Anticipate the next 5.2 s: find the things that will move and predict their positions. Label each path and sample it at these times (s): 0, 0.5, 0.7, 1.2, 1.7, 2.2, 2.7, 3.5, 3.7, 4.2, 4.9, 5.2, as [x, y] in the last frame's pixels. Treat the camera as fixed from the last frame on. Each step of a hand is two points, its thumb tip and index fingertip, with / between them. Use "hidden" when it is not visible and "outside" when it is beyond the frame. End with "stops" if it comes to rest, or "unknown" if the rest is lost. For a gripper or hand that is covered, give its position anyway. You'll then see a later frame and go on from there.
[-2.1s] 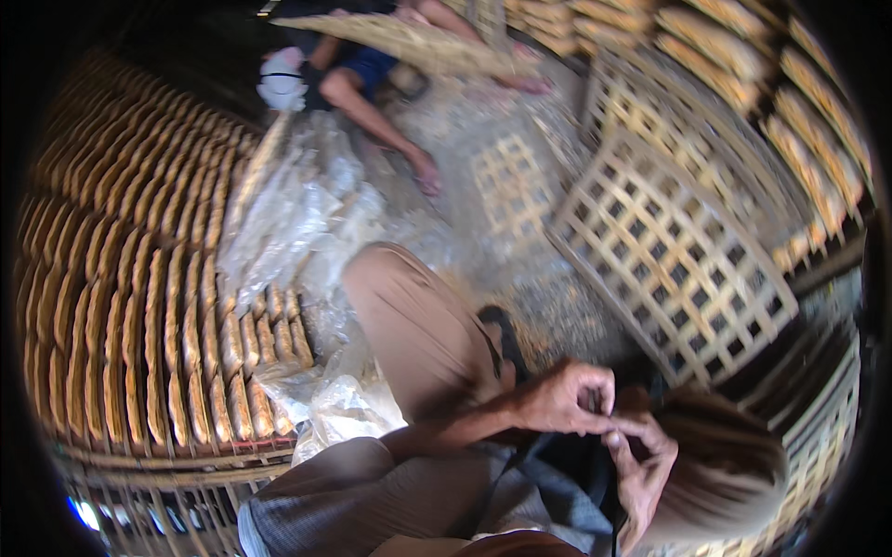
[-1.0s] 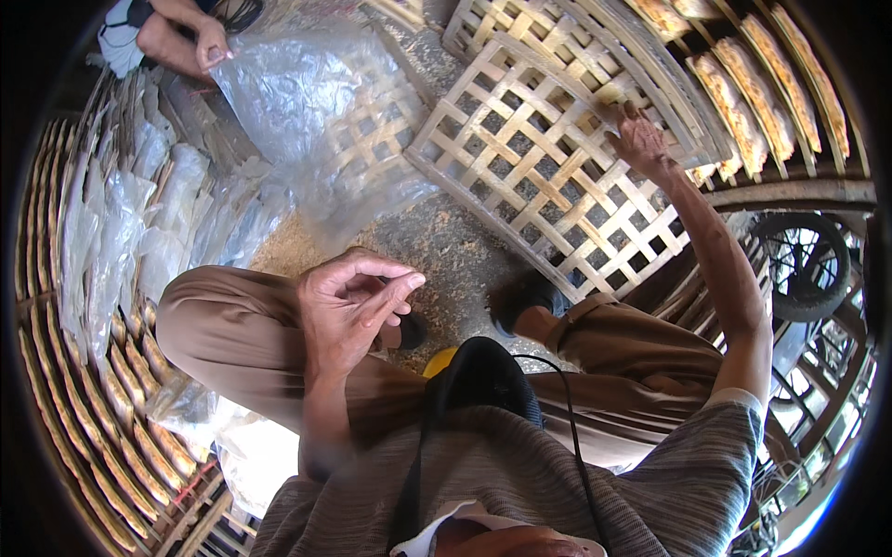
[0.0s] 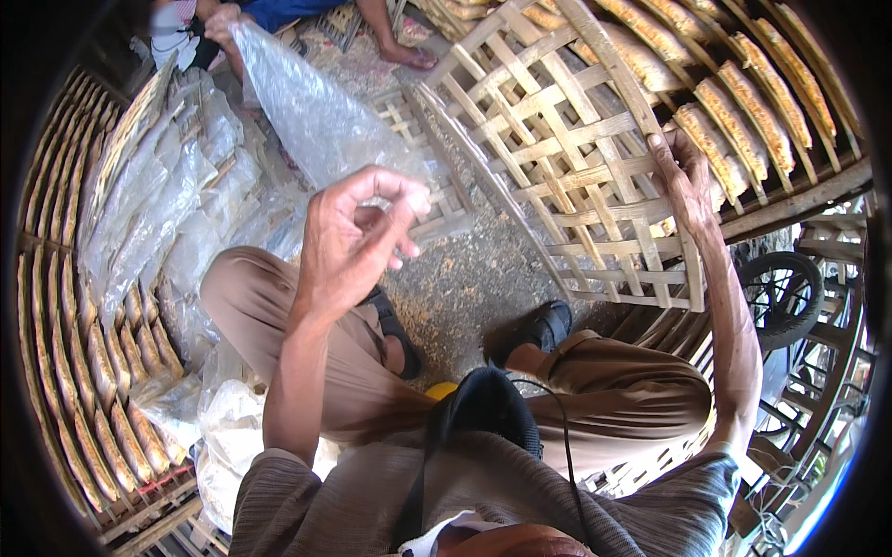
woven bamboo lattice tray: [564, 156] [525, 136] [528, 129] [543, 142] [514, 146] [541, 155] [596, 163] [599, 158] [592, 158] [600, 156] [551, 145] [546, 143]
left hand: [413, 193]/[423, 190] [372, 110]/[394, 126] [348, 121]/[377, 141] [371, 129]/[398, 158] [375, 132]/[399, 157] [373, 140]/[400, 156] [387, 137]/[387, 133] [396, 126]/[402, 134] [401, 130]/[403, 135] [408, 139]/[406, 126] [426, 143]/[448, 161] [418, 151]/[442, 164]
right hand: [652, 138]/[654, 157] [691, 156]/[671, 162] [689, 156]/[693, 139] [704, 161]/[710, 147] [690, 170]/[691, 191] [720, 147]/[695, 139] [747, 163]/[724, 156] [749, 170]/[731, 157] [747, 167]/[728, 154] [747, 172]/[732, 160] [639, 120]/[642, 76] [506, 59]/[503, 43]

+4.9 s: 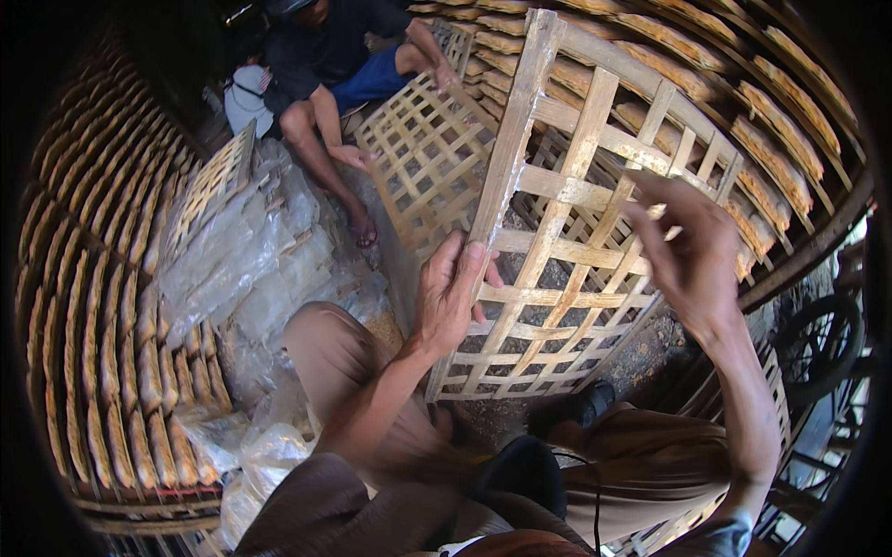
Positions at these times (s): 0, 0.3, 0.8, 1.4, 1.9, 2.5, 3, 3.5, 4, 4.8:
woven bamboo lattice tray: [578, 237] [572, 235] [566, 233] [572, 238] [540, 227] [537, 285] [559, 253] [581, 221] [576, 215] [570, 200]
left hand: [470, 242]/[489, 255] [463, 248]/[484, 259] [455, 246]/[475, 253] [466, 253]/[484, 263] [439, 235]/[457, 242] [406, 216]/[429, 222] [405, 220]/[418, 217] [445, 251]/[446, 258] [400, 237]/[428, 248] [397, 244]/[424, 255]
right hand: [636, 210]/[637, 169] [523, 176]/[525, 157] [535, 153]/[526, 165] [551, 118]/[546, 115] [665, 74]/[658, 100] [657, 268]/[656, 263] [704, 229]/[676, 219] [727, 198]/[706, 209] [716, 207]/[731, 183] [733, 208]/[736, 211]

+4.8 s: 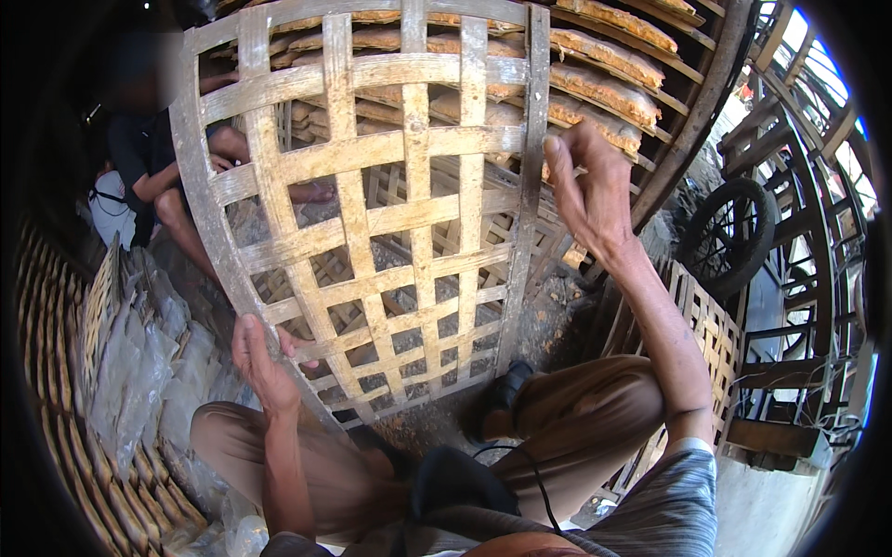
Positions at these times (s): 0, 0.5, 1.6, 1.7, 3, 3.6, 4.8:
woven bamboo lattice tray: [383, 216] [382, 214] [383, 280] [387, 268] [374, 271] [360, 283] [375, 285]
left hand: [242, 320]/[271, 320] [241, 322]/[270, 323] [248, 307]/[278, 308] [246, 306]/[277, 311] [226, 309]/[258, 310] [225, 319]/[254, 311] [225, 322]/[254, 319]
right hand: [550, 154]/[555, 155] [561, 132]/[564, 125] [552, 145]/[535, 143] [550, 143]/[530, 148] [510, 255]/[501, 209] [512, 248]/[498, 234] [503, 273]/[498, 238]

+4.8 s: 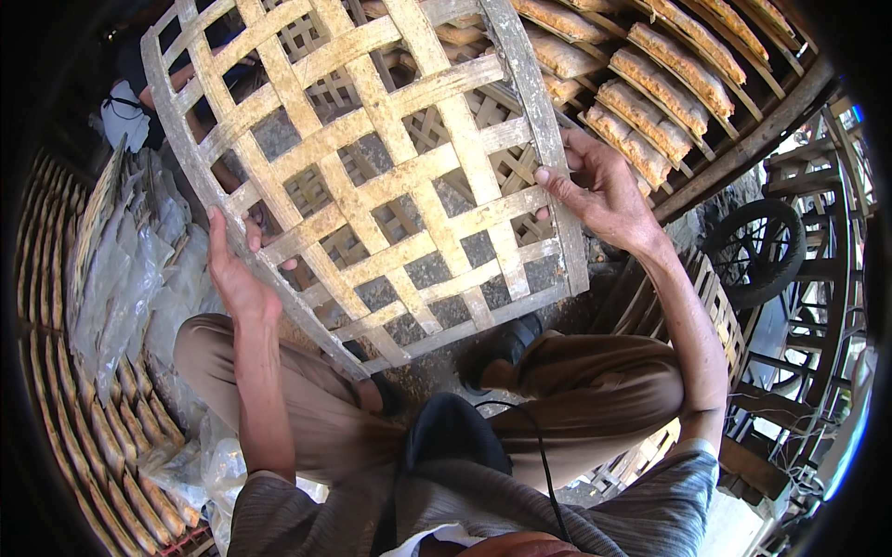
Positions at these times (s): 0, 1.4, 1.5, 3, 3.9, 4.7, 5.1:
woven bamboo lattice tray: [383, 174] [372, 176] [372, 176] [372, 163] [389, 222] [376, 193] [370, 190]
left hand: [207, 209]/[242, 209] [208, 228]/[230, 219] [209, 227]/[231, 219] [202, 228]/[225, 216] [220, 223]/[241, 212] [211, 226]/[240, 217] [217, 221]/[247, 197]
right hand: [538, 184]/[535, 147] [573, 211]/[570, 198] [573, 212]/[572, 200] [591, 206]/[590, 201] [587, 169]/[588, 145] [477, 340]/[471, 329] [388, 340]/[368, 318]

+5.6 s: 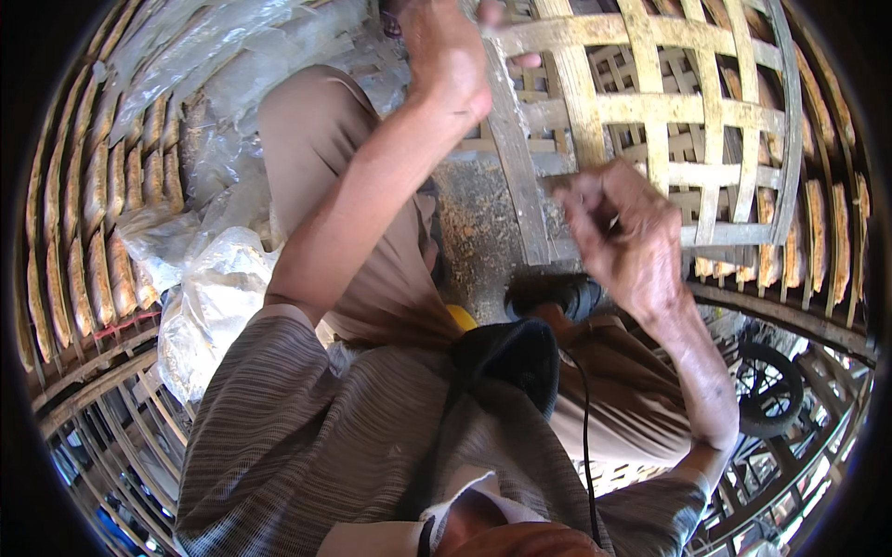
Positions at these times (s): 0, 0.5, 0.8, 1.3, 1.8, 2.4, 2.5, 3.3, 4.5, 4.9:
woven bamboo lattice tray: [634, 77] [629, 93] [630, 37] [707, 42] [720, 95] [749, 198] [749, 199] [741, 125] [739, 134] [738, 137]
left hand: outside outside outside outside/[531, 17] [525, 20]/[546, 46] [621, 142]/[615, 153] [621, 139]/[614, 151] outside [573, 14]/[566, 21] [576, 17]/[576, 12]
right hand: [564, 191]/[575, 198] [571, 264]/[566, 244] [719, 203]/[740, 169] [801, 204]/[778, 197] [834, 245]/[850, 230] [808, 196]/[806, 176] [831, 210]/[814, 195] [836, 239]/[818, 252] [834, 245]/[816, 257] [828, 245]/[813, 252]

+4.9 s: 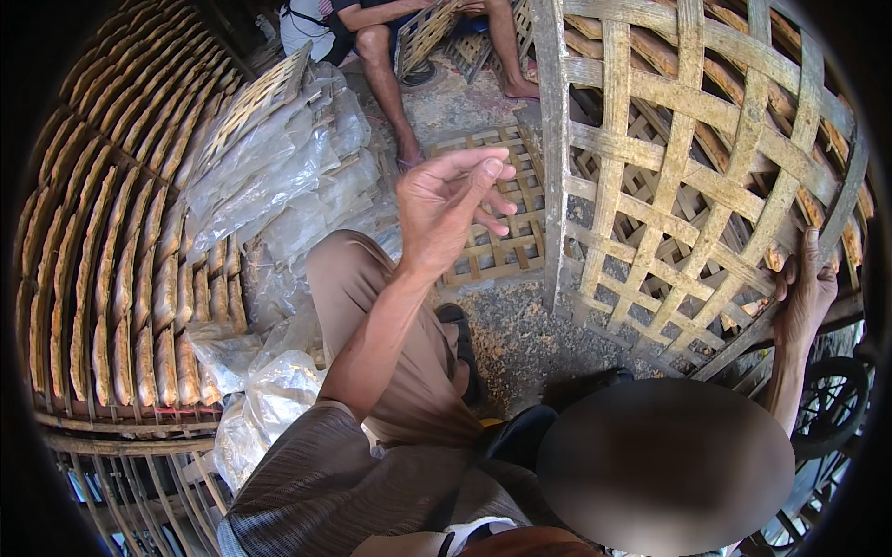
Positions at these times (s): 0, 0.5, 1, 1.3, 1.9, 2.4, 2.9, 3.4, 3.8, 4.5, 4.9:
left hand: [495, 166]/[500, 158] [493, 171]/[497, 165] [500, 168]/[503, 170] [506, 177]/[506, 173] [491, 167]/[495, 163] [502, 178]/[506, 174] [504, 174]/[502, 166] [513, 173]/[514, 180] [511, 176]/[516, 175] [500, 167]/[508, 176] [505, 183]/[510, 167]

